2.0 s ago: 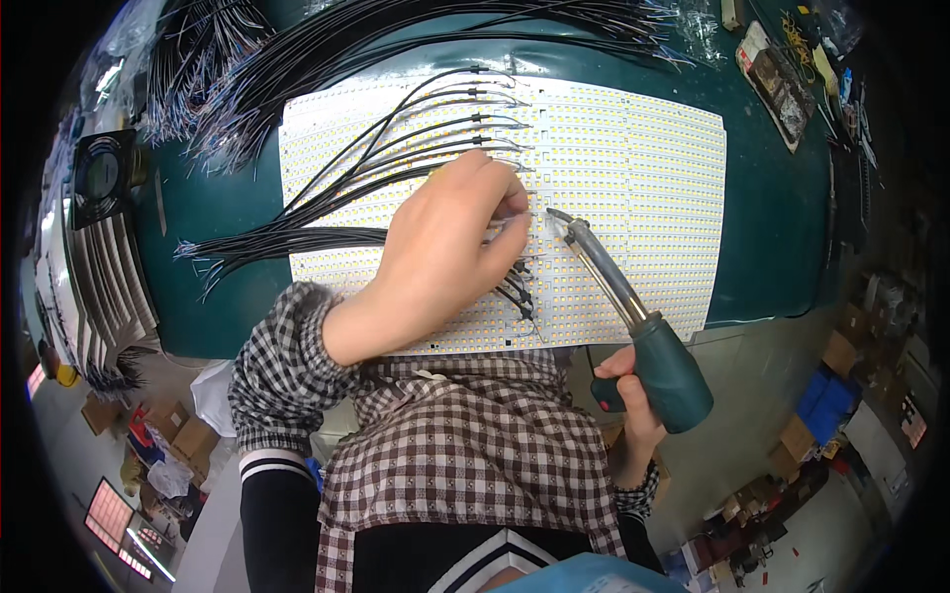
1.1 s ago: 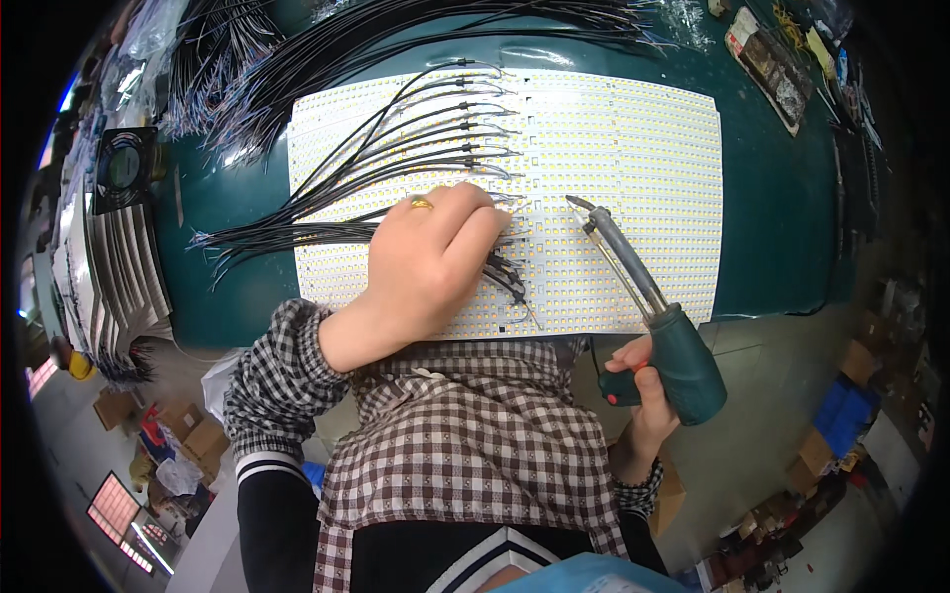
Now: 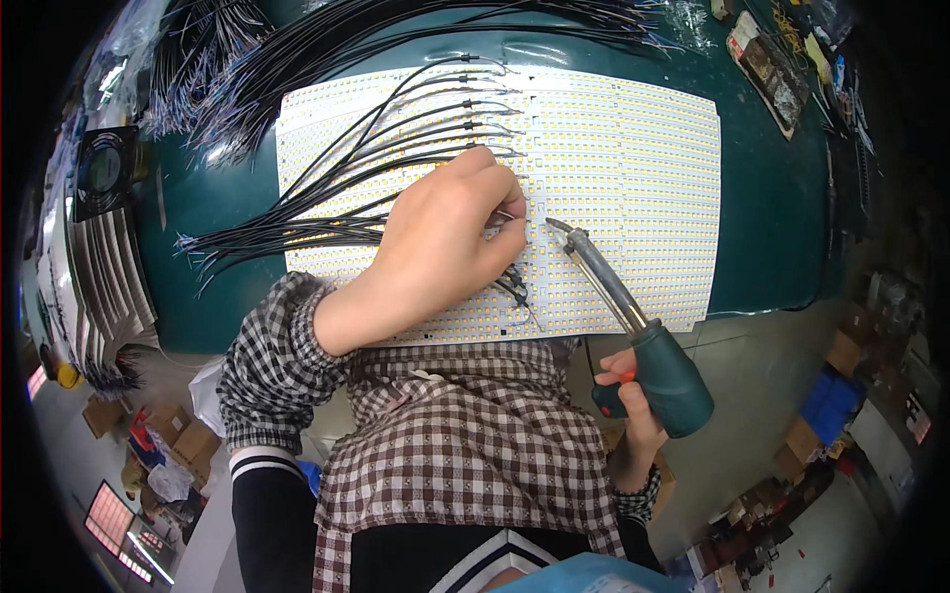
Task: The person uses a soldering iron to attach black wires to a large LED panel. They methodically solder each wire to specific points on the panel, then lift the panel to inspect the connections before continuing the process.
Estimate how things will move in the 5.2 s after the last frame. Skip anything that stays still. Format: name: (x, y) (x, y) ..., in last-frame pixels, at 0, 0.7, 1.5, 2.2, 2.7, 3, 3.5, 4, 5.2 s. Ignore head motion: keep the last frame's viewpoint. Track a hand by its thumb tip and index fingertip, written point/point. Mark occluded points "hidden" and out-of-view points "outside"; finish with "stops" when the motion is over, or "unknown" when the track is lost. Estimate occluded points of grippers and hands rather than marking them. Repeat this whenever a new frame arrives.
left hand: (513, 224)/(506, 214) (511, 223)/(507, 215) (509, 218)/(504, 204) (499, 242)/(503, 231) (507, 239)/(501, 230) (510, 236)/(505, 229) (511, 238)/(504, 230) (512, 239)/(505, 233) (490, 287)/(488, 270)
right hand: (615, 382)/(628, 347) (596, 379)/(612, 353) (606, 376)/(628, 337) (627, 381)/(627, 365) (627, 381)/(629, 351) (630, 383)/(625, 348) (613, 387)/(615, 366) (606, 386)/(608, 374) (617, 383)/(617, 358)

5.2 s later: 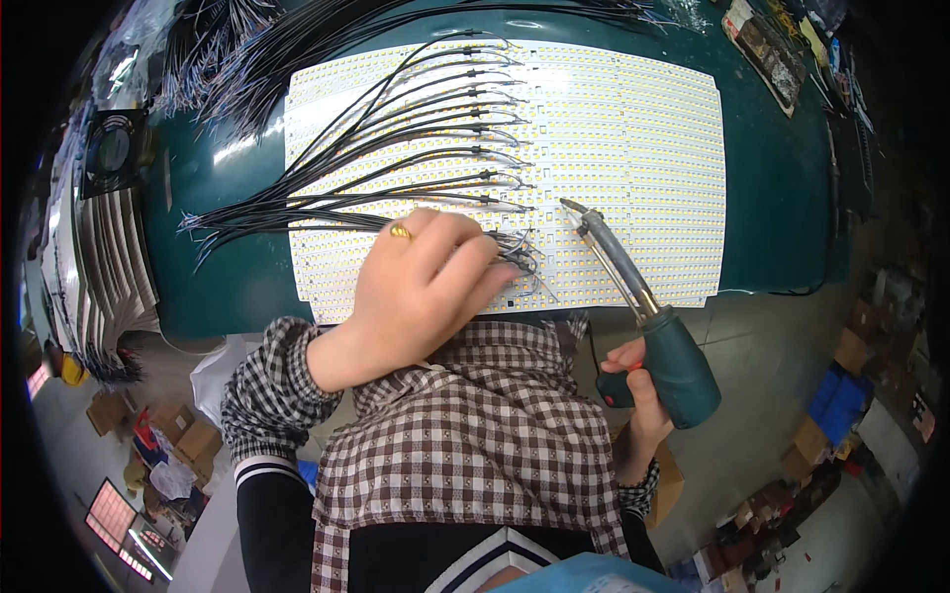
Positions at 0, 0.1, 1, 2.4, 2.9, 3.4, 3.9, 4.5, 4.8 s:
left hand: (495, 268)/(493, 248) (491, 287)/(493, 270) (497, 215)/(491, 205) (510, 213)/(501, 206) (512, 211)/(505, 204) stops
right hand: (631, 372)/(629, 347) (627, 369)/(633, 343) (639, 371)/(634, 339) (641, 368)/(645, 330) (634, 377)/(636, 337) (623, 369)/(619, 351) (616, 370)/(615, 359) (597, 372)/(629, 331) (606, 373)/(630, 341)

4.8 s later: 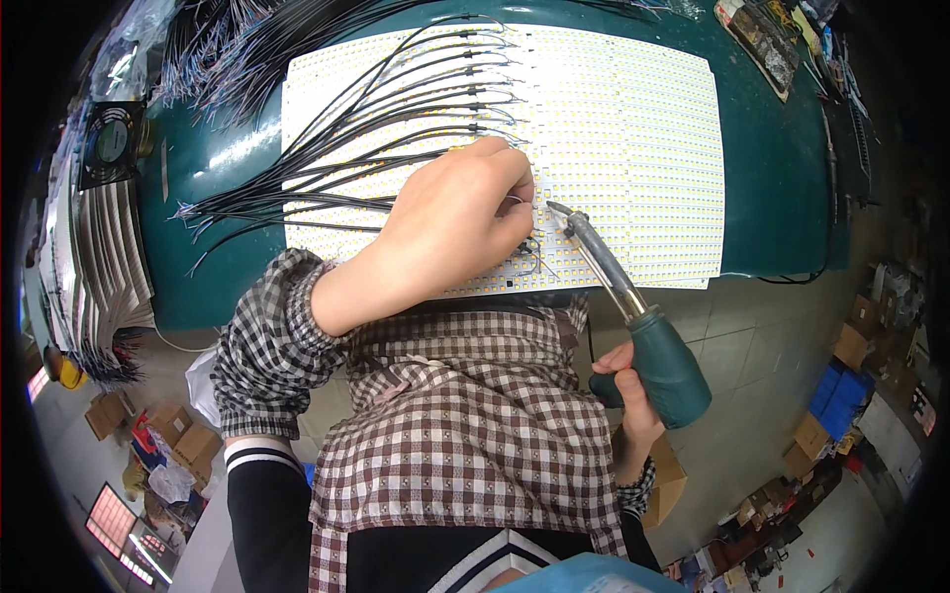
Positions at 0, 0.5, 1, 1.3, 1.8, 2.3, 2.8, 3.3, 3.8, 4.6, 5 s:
green soldering gun: (649, 332) (667, 323) (673, 328) (676, 329) (671, 328) (650, 336) (642, 338) (642, 331) (647, 336) (674, 328) (672, 329)
bunch of black wires: (353, 145) (352, 142) (353, 144) (349, 142) (348, 140) (349, 137) stops
left hand: (516, 208)/(511, 194) (497, 296)/(514, 275) (500, 292)/(497, 279) (502, 230)/(507, 216) (504, 218)/(500, 206) (507, 215)/(500, 205) (512, 220)/(501, 208) (511, 211)/(503, 196) (515, 214)/(503, 205) (506, 259)/(502, 247) (494, 244)/(506, 232)
right hand: (607, 369)/(631, 336) (631, 365)/(634, 347) (638, 367)/(639, 348) (641, 371)/(639, 348) (642, 368)/(642, 330) (619, 374)/(622, 343) (598, 375)/(616, 347) (596, 370)/(619, 335) (600, 375)/(622, 341) (642, 372)/(640, 351) (642, 370)/(639, 351)

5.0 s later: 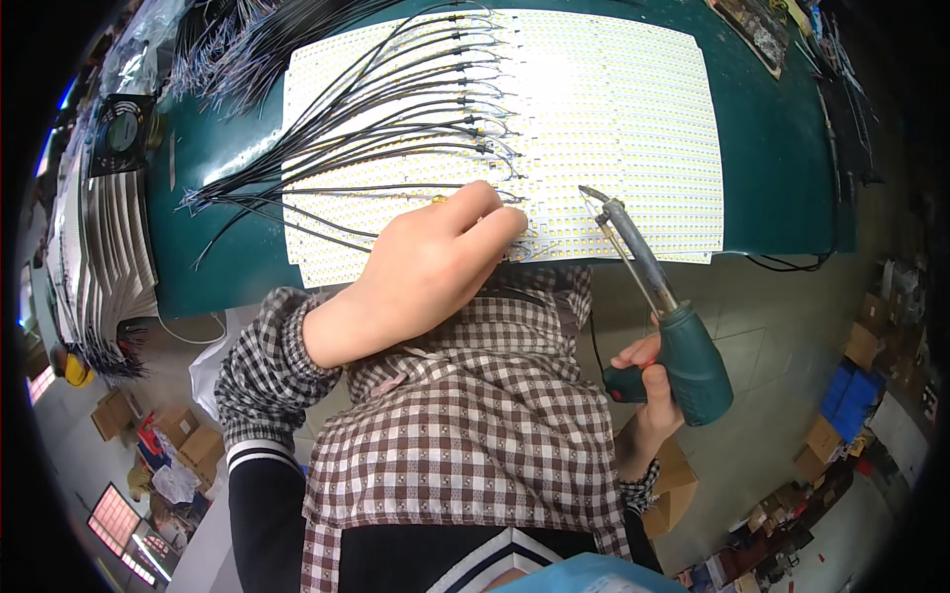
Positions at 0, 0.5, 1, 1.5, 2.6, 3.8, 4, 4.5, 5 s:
green soldering gun: (680, 326) (681, 329) (662, 335) (652, 342) (657, 342) (657, 343) (655, 339) (673, 332) (691, 328)
left hand: (496, 241)/(508, 227) (507, 228)/(503, 220) (510, 221)/(505, 214) (516, 221)/(510, 216) (514, 214)/(507, 211) (515, 219)/(509, 212) (517, 217)/(510, 209) (516, 238)/(513, 218) (504, 233)/(502, 226)
right hand: (648, 369)/(646, 351) (652, 372)/(649, 333) (628, 379)/(633, 342) (610, 379)/(633, 339) (609, 379)/(633, 343) (624, 375)/(621, 366) (625, 375)/(622, 362) (643, 373)/(645, 347) (668, 371)/(667, 313)

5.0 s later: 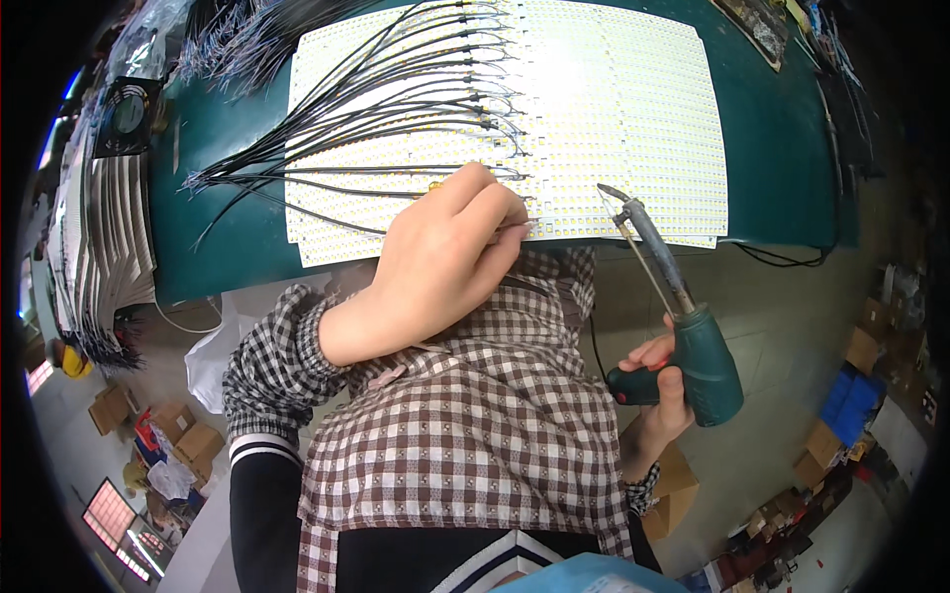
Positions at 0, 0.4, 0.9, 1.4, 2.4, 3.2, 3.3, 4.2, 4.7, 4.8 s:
green soldering gun: (695, 328) (686, 332) (666, 341) (654, 344) (665, 341) (783, 223) (796, 231) (799, 245) (805, 241) (810, 245)
bunch of black wires: (356, 114) (356, 115) (354, 116) (355, 116) (356, 116) (308, 153) (308, 153) (314, 175) (321, 173) (320, 169)
left hand: (510, 227)/(508, 220) (514, 218)/(507, 210) (511, 217)/(509, 210) (516, 218)/(513, 210) (519, 220)/(513, 212) (462, 278)/(462, 245) (394, 260)/(387, 233) (275, 220)/(250, 152) (267, 208)/(255, 174) (252, 211)/(233, 193)
right hand: (672, 370)/(671, 312) (660, 372)/(655, 332) (636, 384)/(635, 351) (624, 380)/(621, 364) (638, 380)/(633, 360) (804, 238)/(761, 197) (812, 251)/(770, 209) (818, 269)/(780, 227) stops

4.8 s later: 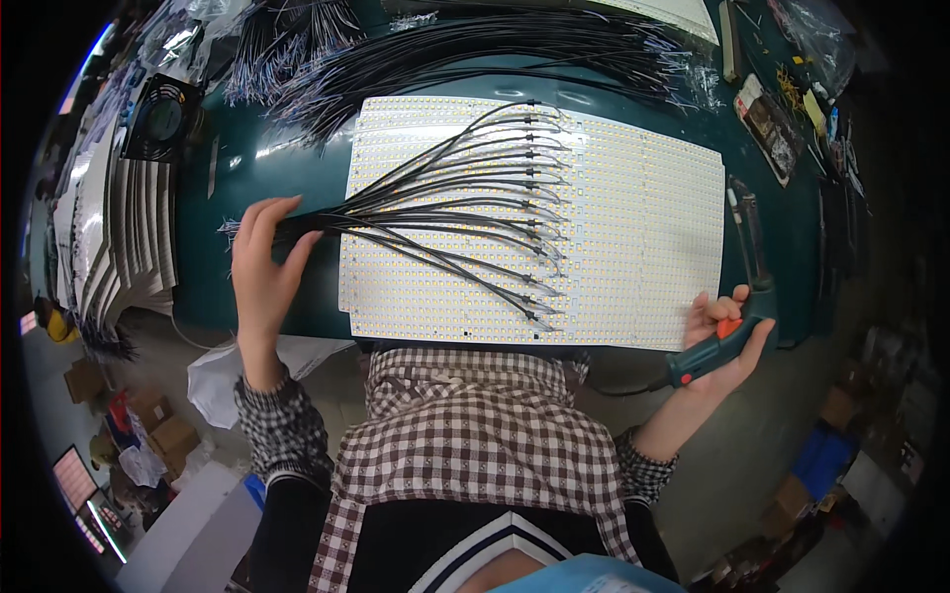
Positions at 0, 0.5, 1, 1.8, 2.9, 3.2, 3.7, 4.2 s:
green soldering gun: (760, 304) (765, 299) (755, 291) (795, 322) (793, 344) stops
white LED panel: (554, 222) (542, 219) (539, 223) (540, 197) outside outside outside outside
bunch of black wires: (390, 219) (390, 219) (369, 209) (365, 186) outside outside outside outside
left hand: (311, 235)/(297, 216) (351, 324)/(347, 328) (329, 313)/(335, 269) (342, 283)/(349, 214) outside outside outside outside
right hand: (771, 324)/(741, 290) (775, 316)/(748, 282) (766, 308)/(739, 275) (797, 340)/(783, 304) (792, 358)/(782, 324) (791, 361)/(778, 328) (792, 364)/(780, 331) (795, 356)/(785, 324)

